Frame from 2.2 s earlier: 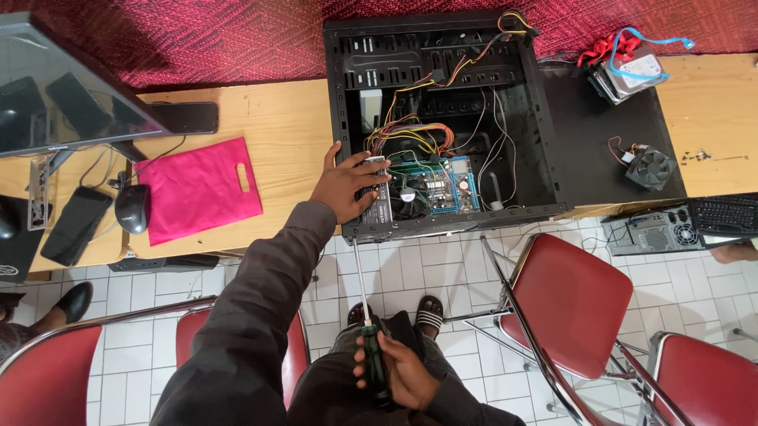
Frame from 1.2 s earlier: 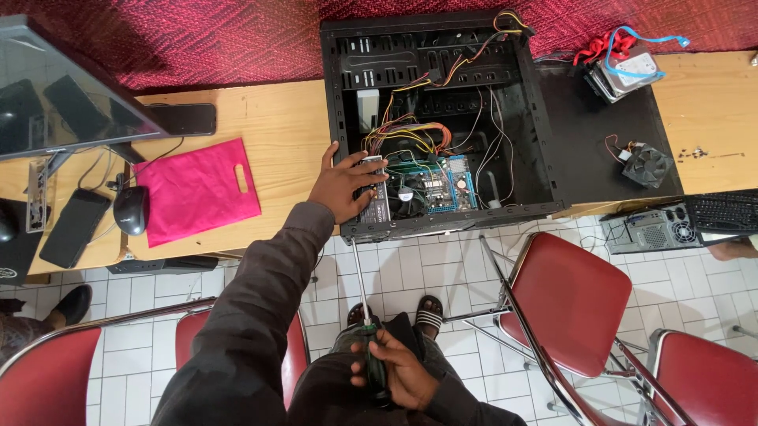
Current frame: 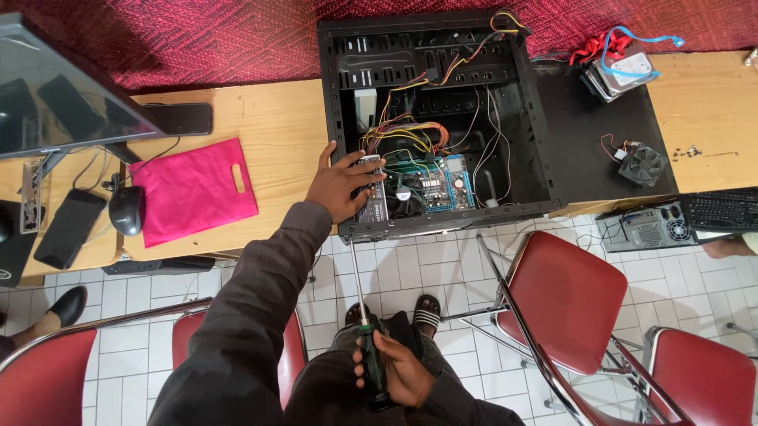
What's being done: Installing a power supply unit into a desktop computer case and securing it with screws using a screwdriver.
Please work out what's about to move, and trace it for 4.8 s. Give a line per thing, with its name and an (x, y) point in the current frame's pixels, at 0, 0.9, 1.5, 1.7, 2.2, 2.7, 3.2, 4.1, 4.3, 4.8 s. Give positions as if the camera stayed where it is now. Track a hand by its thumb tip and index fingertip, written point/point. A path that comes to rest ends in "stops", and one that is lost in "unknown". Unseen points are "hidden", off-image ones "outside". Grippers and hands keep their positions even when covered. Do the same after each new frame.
long screwdriver with green and black handle: (366, 329) (364, 327) (398, 339) (457, 320) (634, 214) (703, 200) (695, 187) stops
right hand: (375, 333)/(358, 344) (341, 360)/(365, 346) (369, 372)/(389, 363) (421, 345)/(439, 339) (625, 221)/(632, 214) (696, 210)/(699, 199) (692, 197)/(689, 197) (688, 195)/(695, 188) (684, 196)/(688, 188) (688, 193)/(697, 185)

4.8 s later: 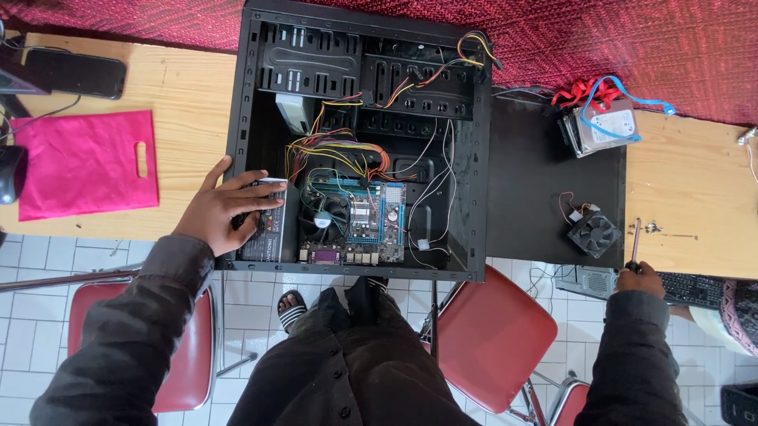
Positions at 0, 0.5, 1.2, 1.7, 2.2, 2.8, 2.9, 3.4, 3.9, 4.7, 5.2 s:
long screwdriver with green and black handle: (632, 263) (633, 252) (593, 243) (587, 236) (589, 231) (587, 234) (582, 233) (583, 229) stops
right hand: (626, 271)/(638, 264) (628, 260)/(643, 248) (589, 249)/(596, 238) (583, 241)/(592, 234) (586, 238)/(590, 232) (585, 242)/(591, 233) (582, 241)/(584, 232) (583, 239)/(586, 229) stops

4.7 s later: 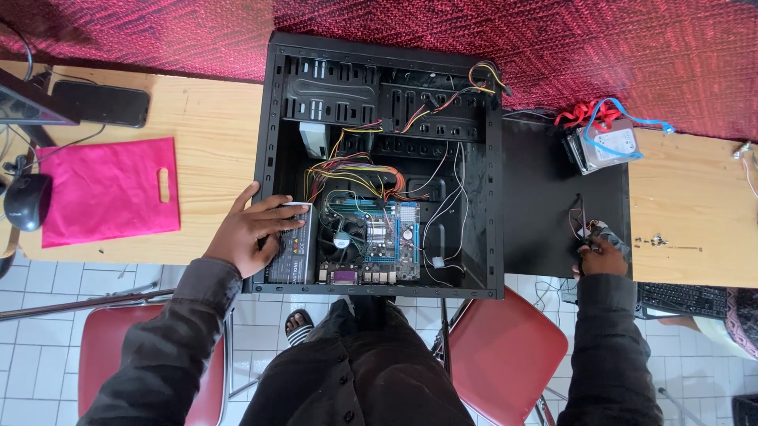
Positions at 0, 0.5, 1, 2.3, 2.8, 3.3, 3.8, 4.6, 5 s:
long screwdriver with green and black handle: (585, 240) (589, 242) (583, 242) (585, 243) (583, 239) (581, 226) (581, 222) (488, 208) (513, 228)
left hand: (273, 235)/(305, 225) (273, 234)/(304, 226) (274, 235)/(303, 225) (274, 234)/(304, 225) (274, 233)/(303, 224) (274, 232)/(303, 223) (273, 233)/(303, 223) (263, 230)/(273, 186) (267, 233)/(277, 189)
right hand: (584, 247)/(589, 239) (589, 251)/(594, 240) (583, 248)/(587, 239) (585, 251)/(589, 240) (584, 251)/(588, 237) (582, 244)/(591, 224) (588, 250)/(599, 216) (484, 207)/(483, 206) (489, 182)/(484, 191)

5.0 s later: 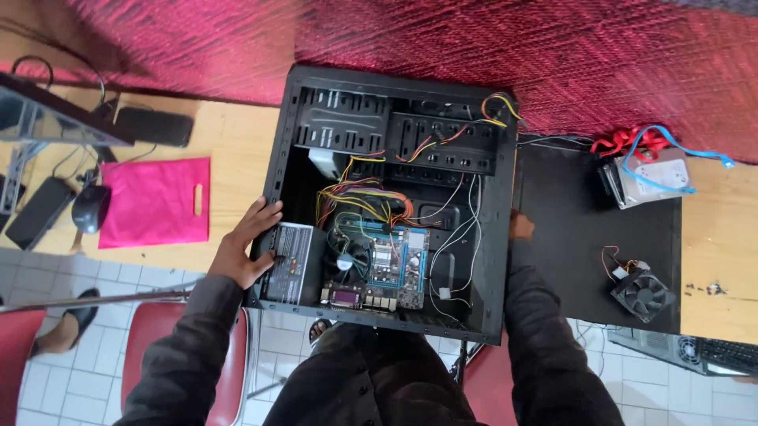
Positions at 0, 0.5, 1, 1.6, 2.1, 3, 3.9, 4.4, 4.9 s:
long screwdriver with green and black handle: (531, 263) (584, 346) outside outside outside outside outside outside (355, 412)
small metal screw: hidden hidden hidden (249, 418) outside hidden (264, 425) outside (323, 333)
left hand: (274, 253)/(285, 212) (278, 261)/(293, 232) (287, 408)/(311, 396) (228, 405)/(234, 394) outside outside outside/(277, 420) outside (321, 336)/(327, 333)
right hand: (520, 207)/(514, 216) (536, 306)/(546, 308) (285, 419)/(295, 405) outside outside outside outside outside (353, 411)/(348, 389)

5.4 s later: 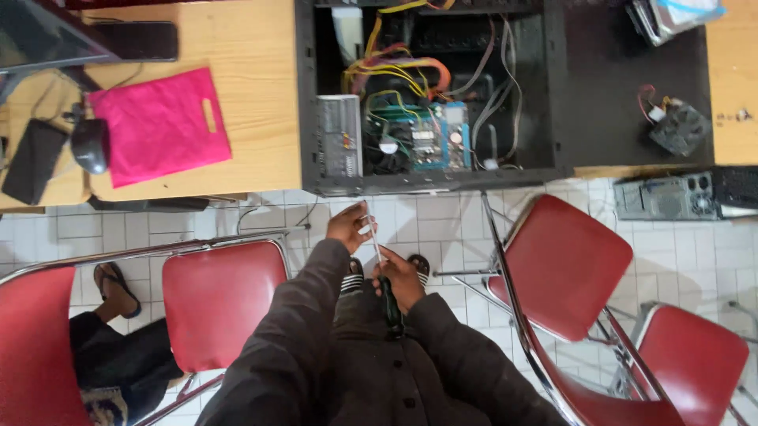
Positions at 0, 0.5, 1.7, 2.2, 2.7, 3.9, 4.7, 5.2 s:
long screwdriver with green and black handle: (384, 277) (375, 274) (367, 265) (368, 270) (370, 271) (372, 274) (371, 271) (370, 268)
left hand: (364, 205)/(366, 203) (363, 203)/(367, 201) (360, 207)/(362, 210) (339, 190)/(291, 148) (345, 190)/(342, 152) (367, 137)/(365, 91) (367, 143)/(356, 89) (366, 127)/(340, 94)
right hand: (381, 262)/(377, 247) (375, 262)/(372, 246) (365, 261)/(364, 249) (366, 261)/(363, 250) (367, 260)/(365, 249) (371, 256)/(362, 254) stops

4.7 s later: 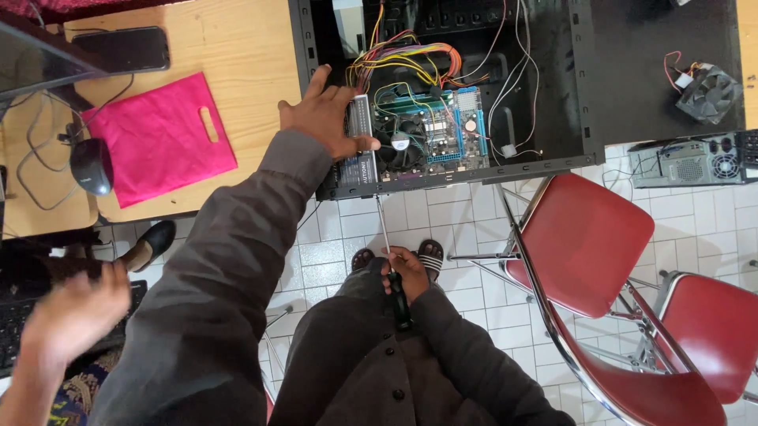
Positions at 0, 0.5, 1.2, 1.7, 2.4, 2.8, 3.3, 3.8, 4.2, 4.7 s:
left hand: (380, 144)/(362, 85) (376, 126)/(345, 92) (379, 127)/(358, 87) (380, 128)/(358, 86) (379, 126)/(358, 83) (379, 125)/(358, 85) (379, 126)/(357, 86) (378, 125)/(354, 92) stops
right hand: (390, 254)/(383, 250) (389, 251)/(381, 249) (392, 253)/(383, 249) (391, 259)/(382, 262) (392, 255)/(384, 263) (380, 261)/(377, 271) (370, 271)/(378, 272) (386, 263)/(376, 262) (379, 273)/(377, 270) (389, 272)/(383, 277)

